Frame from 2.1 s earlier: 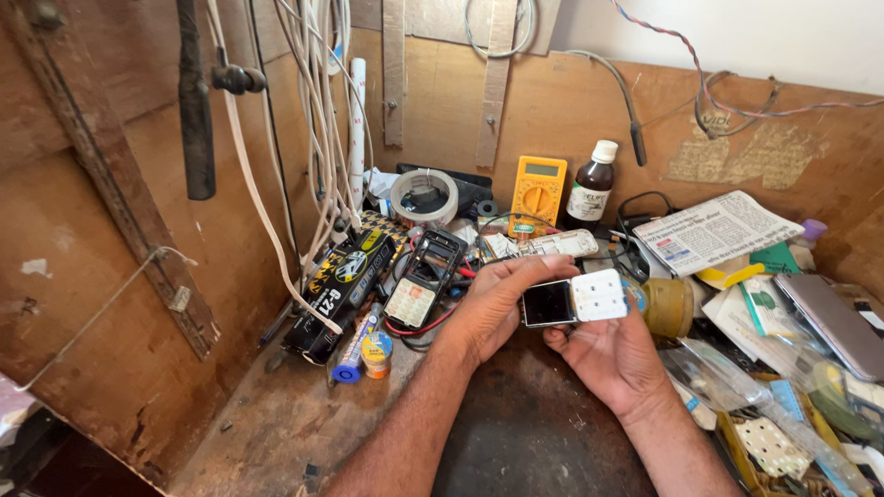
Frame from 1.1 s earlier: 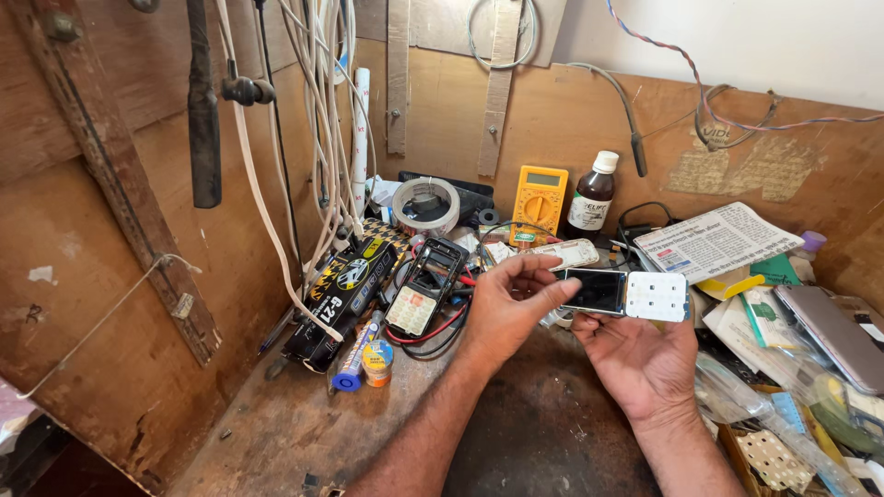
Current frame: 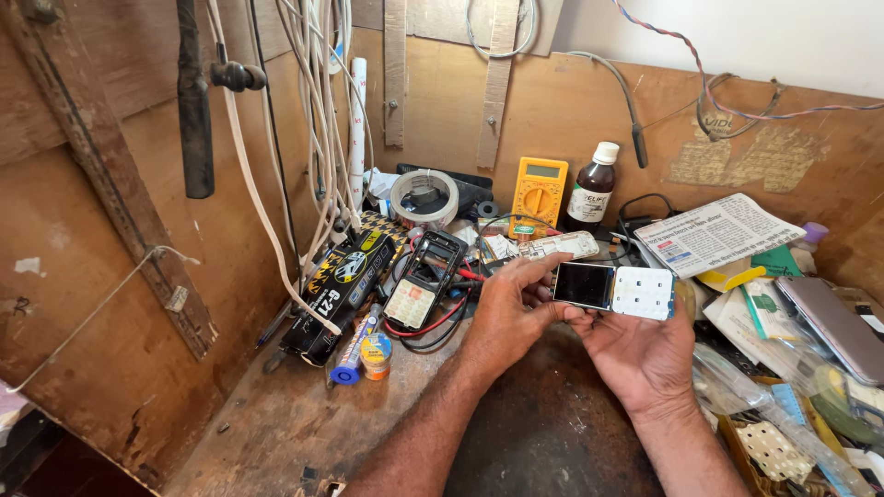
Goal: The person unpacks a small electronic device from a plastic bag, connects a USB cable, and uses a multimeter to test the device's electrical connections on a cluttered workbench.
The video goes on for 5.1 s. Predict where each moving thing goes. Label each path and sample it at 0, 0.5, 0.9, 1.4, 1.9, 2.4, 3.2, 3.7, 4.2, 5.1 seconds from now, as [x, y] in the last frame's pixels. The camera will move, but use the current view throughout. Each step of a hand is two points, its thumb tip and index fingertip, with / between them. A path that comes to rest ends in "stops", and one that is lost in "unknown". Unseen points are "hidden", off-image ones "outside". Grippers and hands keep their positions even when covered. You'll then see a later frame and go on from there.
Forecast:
phone circuit board with screen: [613, 289] [591, 296] [573, 305] [575, 306] [574, 308] [572, 308] [583, 304] [556, 271] [542, 271] [538, 278]
left hand: [578, 315]/[569, 255] [557, 275]/[565, 242] [564, 290]/[584, 281] [570, 290]/[583, 281] [568, 292]/[580, 285] [565, 292]/[577, 284] [566, 338]/[569, 277] [557, 313]/[537, 261] [521, 273]/[548, 278] [511, 277]/[544, 277]
right hand: [674, 280]/[618, 260] [649, 282]/[603, 269] [615, 284]/[578, 278] [616, 283]/[576, 279] [615, 284]/[577, 282] [614, 286]/[576, 283] [624, 289]/[583, 278] [590, 296]/[566, 294] [614, 283]/[617, 262] [581, 307]/[599, 275]

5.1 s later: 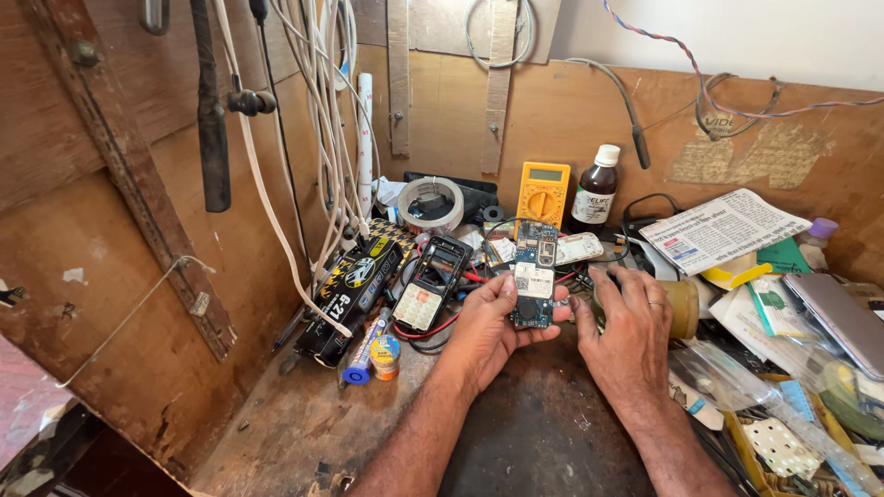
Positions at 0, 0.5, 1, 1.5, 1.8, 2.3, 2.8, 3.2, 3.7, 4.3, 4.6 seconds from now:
phone circuit board with screen: [535, 275] [539, 280] [549, 297] [525, 346] [516, 349] [517, 353] stops
white USB cable: hidden hidden hidden hidden outside outside outside [498, 366] [504, 427] [528, 412] [523, 401]
left hand: [510, 275]/[542, 274] [516, 275]/[546, 282] [543, 292]/[544, 295] [509, 259]/[513, 282] [482, 301]/[476, 303] outside outside [514, 413]/[490, 430] [544, 354]/[529, 366] [438, 465]/[427, 466] [432, 447]/[427, 449]
right hand: [579, 302]/[595, 270] [585, 297]/[602, 270] [569, 293]/[590, 260] [549, 313]/[547, 291] [539, 319]/[547, 295] [540, 321]/[547, 301] [547, 337]/[549, 318] [527, 388]/[502, 373] [602, 351]/[581, 348] [618, 342]/[610, 349] [609, 312]/[591, 312]

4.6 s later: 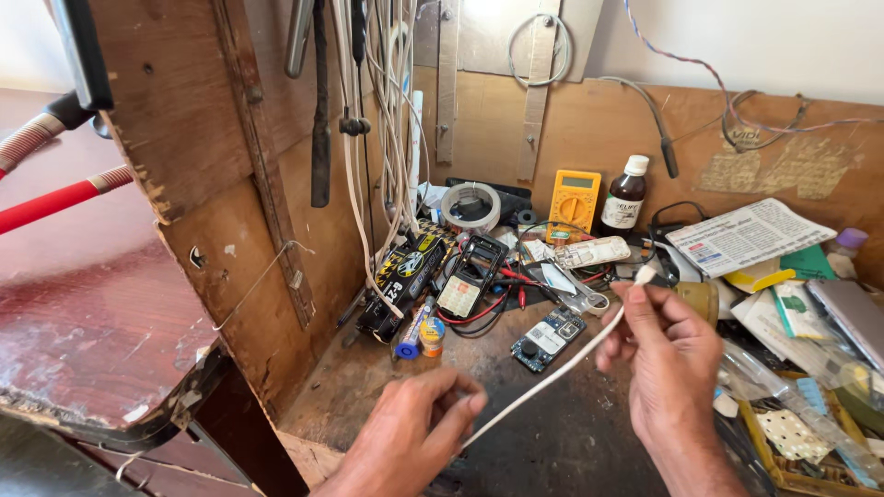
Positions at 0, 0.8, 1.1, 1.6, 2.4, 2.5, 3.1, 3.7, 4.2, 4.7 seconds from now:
phone circuit board with screen: [548, 338] [559, 336] [554, 323] [548, 278] stops
white USB cable: [555, 376] [548, 410] [544, 411] [542, 415] [555, 404] [554, 405] [552, 410] stops
left hand: [476, 404]/[471, 408] [558, 351]/[535, 328] [558, 319]/[548, 315] [540, 272]/[527, 275] [559, 291]/[565, 268] [564, 285]/[568, 265] [557, 278]/[559, 276] stops
right hand: [636, 300]/[619, 300] [611, 332]/[603, 335] [612, 329]/[603, 332] [622, 324]/[613, 327] [596, 313]/[600, 306] [594, 314]/[600, 306] [589, 316]/[598, 306] [600, 309]/[598, 314] [599, 310]/[585, 323] [594, 311]/[582, 326]

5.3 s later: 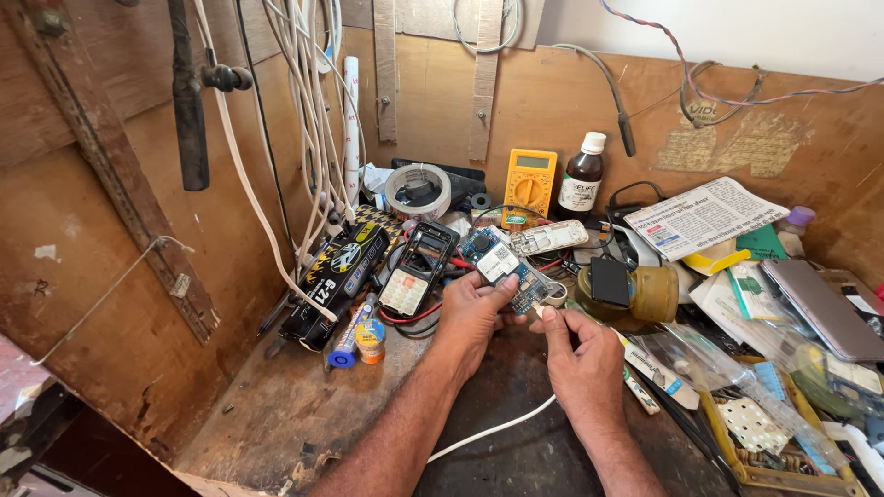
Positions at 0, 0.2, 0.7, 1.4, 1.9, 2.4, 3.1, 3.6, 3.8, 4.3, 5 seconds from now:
white USB cable: [501, 427] [502, 425] [513, 412] [503, 430] [505, 421] [505, 418] [504, 420] [503, 426] [501, 428] [502, 433] [500, 437]
left hand: [513, 277]/[515, 277] [516, 277]/[515, 278] [512, 276]/[515, 280] [514, 280]/[515, 280] [515, 279]/[514, 280] [513, 275]/[515, 273] [514, 268]/[525, 271] [490, 256]/[517, 262] [493, 257]/[519, 260] [519, 287]/[522, 264] [516, 291]/[520, 265]
right hand: [545, 311]/[537, 327] [547, 308]/[539, 322] [542, 313]/[542, 305] [537, 316]/[537, 303] [538, 315]/[538, 302] [543, 311]/[540, 308] [548, 313]/[549, 307] [536, 320]/[544, 309] [536, 323]/[544, 316] [534, 327]/[540, 317] [531, 330]/[540, 319]

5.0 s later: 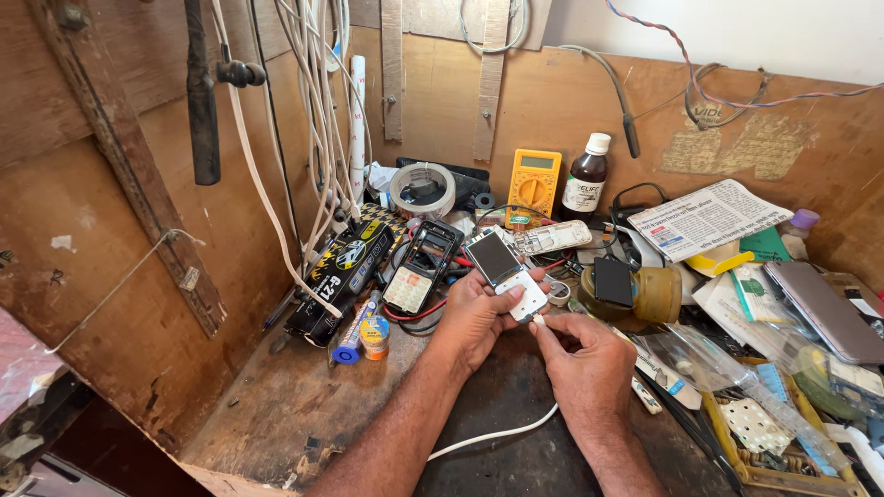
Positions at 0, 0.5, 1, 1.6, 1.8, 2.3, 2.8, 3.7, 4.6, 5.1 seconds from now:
phone circuit board with screen: [507, 275] [509, 276] [507, 277] [505, 275] [505, 275] [510, 271] [531, 288] [519, 316] [542, 323] [542, 323]
white USB cable: [504, 433] [505, 435] [505, 433] [504, 429] [505, 428] [507, 425] [546, 439] [530, 422] stops
black phone housing with white label: [421, 268] [421, 268] [421, 268] [421, 268] [421, 268] [421, 268] [421, 268] [435, 235] [525, 240] [632, 246]
left hand: [521, 290]/[525, 264] [520, 292]/[526, 266] [520, 291]/[528, 268] [522, 285]/[530, 270] [521, 283]/[528, 269] [487, 253]/[521, 268] [528, 297]/[522, 291] [459, 275]/[424, 245] [526, 276]/[501, 258] [639, 277]/[615, 260]
right hand: [536, 329]/[544, 317] [536, 328]/[543, 316] [536, 326]/[543, 317] [536, 323]/[543, 316] [537, 323]/[544, 315] [546, 317]/[551, 315] [575, 300]/[571, 323] [533, 319]/[545, 321] [590, 297]/[592, 308] [687, 315]/[690, 309]

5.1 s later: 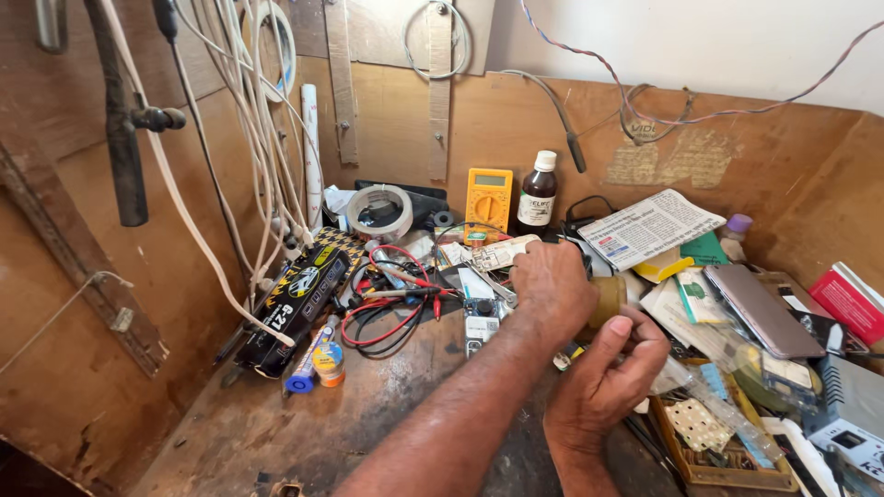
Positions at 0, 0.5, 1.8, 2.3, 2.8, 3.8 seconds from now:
black phone housing with white label: [575, 257] [558, 283] stops
red and black multimeter probes: [420, 287] [420, 287] [488, 330] [495, 306] [471, 312] [490, 306]
left hand: [583, 286]/[562, 270] [483, 272]/[484, 261] [469, 344]/[488, 310] [448, 286]/[451, 273] [466, 309]/[461, 290] [463, 185]/[462, 184]
right hand: [618, 323]/[624, 316] [595, 313]/[601, 311] [510, 318]/[492, 348] [515, 315]/[499, 327] [499, 326]/[490, 323] [493, 324]/[503, 330]

